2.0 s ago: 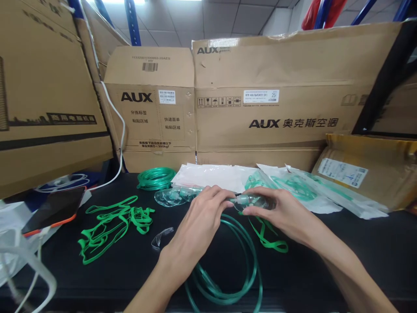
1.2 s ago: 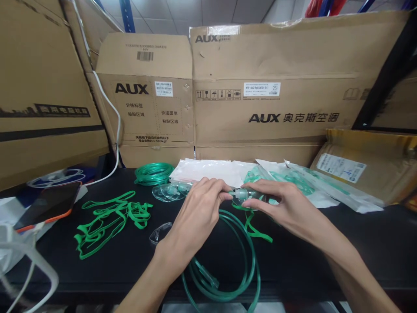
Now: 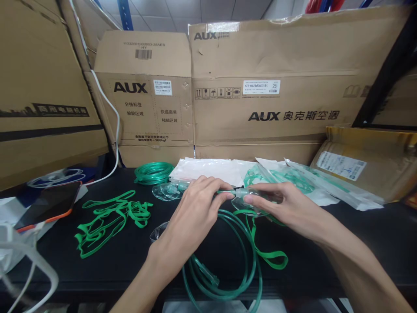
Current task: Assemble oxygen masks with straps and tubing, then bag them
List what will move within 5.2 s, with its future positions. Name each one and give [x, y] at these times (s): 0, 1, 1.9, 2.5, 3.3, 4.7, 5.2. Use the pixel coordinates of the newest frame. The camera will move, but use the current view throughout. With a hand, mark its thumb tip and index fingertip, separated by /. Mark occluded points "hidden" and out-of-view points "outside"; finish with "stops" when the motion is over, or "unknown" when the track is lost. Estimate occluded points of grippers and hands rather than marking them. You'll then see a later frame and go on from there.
clear oxygen mask with green strap: [248, 201] [248, 197] [246, 199] [245, 203] [246, 196] [249, 217] [241, 216]
coiled green oxygen tubing: [222, 258] [221, 261] [221, 262] [222, 263] [222, 266] [230, 259] [252, 269]
left hand: [229, 195]/[232, 195] [226, 196]/[234, 196] [221, 195]/[233, 195] [225, 197]/[233, 199] [224, 197]/[233, 199] [203, 224]/[211, 216] [217, 243]/[216, 237]
right hand: [244, 199]/[244, 204] [242, 202]/[236, 188] [240, 201]/[238, 201] [241, 201]/[252, 213] [241, 200]/[238, 194] [258, 210]/[261, 207] unknown

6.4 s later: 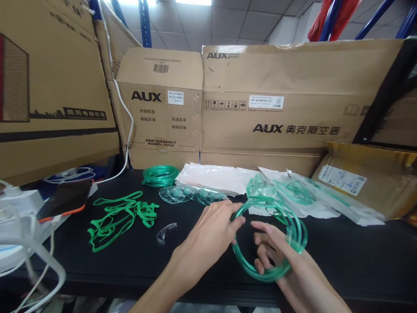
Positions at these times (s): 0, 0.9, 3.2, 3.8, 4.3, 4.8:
clear oxygen mask with green strap: [262, 198] [288, 209] hidden hidden [274, 237] [272, 235]
coiled green oxygen tubing: [268, 238] [283, 246] hidden hidden [300, 270] [295, 267]
white and clear packaging bag: [215, 178] [215, 178] [262, 214] [257, 207] [268, 204] [243, 207]
left hand: [241, 218]/[244, 208] [251, 189]/[243, 201] [260, 221]/[268, 228] [256, 231]/[263, 231] [277, 239]/[288, 235] [279, 240]/[286, 233]
right hand: [266, 224]/[255, 223] [271, 213]/[267, 213] unknown

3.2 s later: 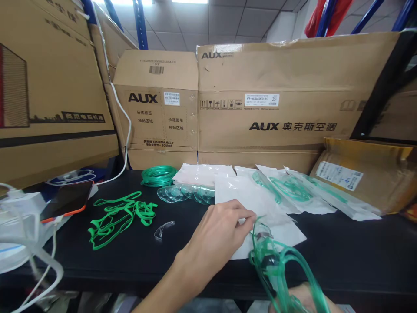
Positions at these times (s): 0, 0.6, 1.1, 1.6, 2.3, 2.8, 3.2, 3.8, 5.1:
clear oxygen mask with green strap: hidden hidden [266, 233] [265, 231] [262, 224] [262, 226] [258, 224] [252, 219] [238, 216]
coiled green oxygen tubing: hidden hidden [289, 264] [285, 261] [287, 265] [298, 275] [287, 271] [295, 277] [285, 257]
white and clear packaging bag: [255, 211] [251, 204] [259, 201] [236, 204] [233, 203] [235, 199] [227, 207] [227, 204] [234, 210]
left hand: [252, 218]/[260, 224] [249, 227]/[256, 227] [268, 235]/[279, 231] [270, 235]/[278, 229] [269, 229]/[277, 227] [276, 244]/[284, 245] [267, 233]/[270, 226] [274, 239]/[280, 240] [277, 238]/[283, 238]

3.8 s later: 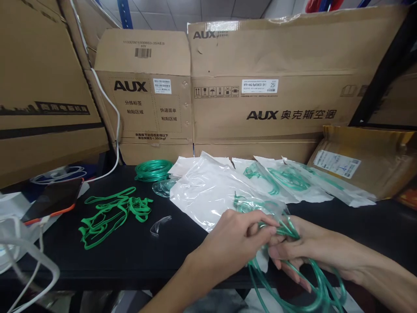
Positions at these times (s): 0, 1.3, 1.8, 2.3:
clear oxygen mask with green strap: [251, 210] [236, 208] stops
coiled green oxygen tubing: [296, 268] [285, 246] [278, 237] [272, 229]
white and clear packaging bag: [225, 197] [233, 203] [231, 204] [234, 211]
left hand: [274, 230]/[280, 231] [277, 229]/[283, 228] [277, 223]/[280, 224] [285, 235]/[289, 236]
right hand: [268, 252]/[271, 257] [306, 247]/[289, 235] unknown

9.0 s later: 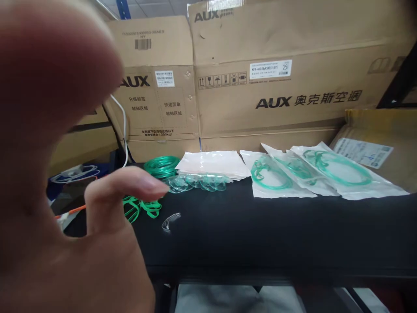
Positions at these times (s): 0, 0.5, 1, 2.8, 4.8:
small metal nose clip: hidden hidden hidden [173, 219] [211, 184]

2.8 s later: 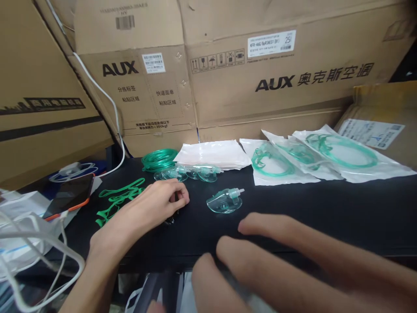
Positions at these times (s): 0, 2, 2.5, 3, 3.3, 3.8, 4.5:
clear oxygen mask without strap: [225, 201] [225, 201] [225, 201] [232, 194] [233, 191] [237, 172] [243, 174]
small metal nose clip: [173, 211] [210, 174] [211, 177] [221, 184] [220, 182] [220, 162] [229, 158]
left hand: [186, 198]/[187, 203] [216, 175]/[217, 173] [212, 183]/[217, 171] [226, 192]/[226, 178] [224, 190]/[224, 179] [222, 169]/[215, 180] [232, 168]/[237, 164]

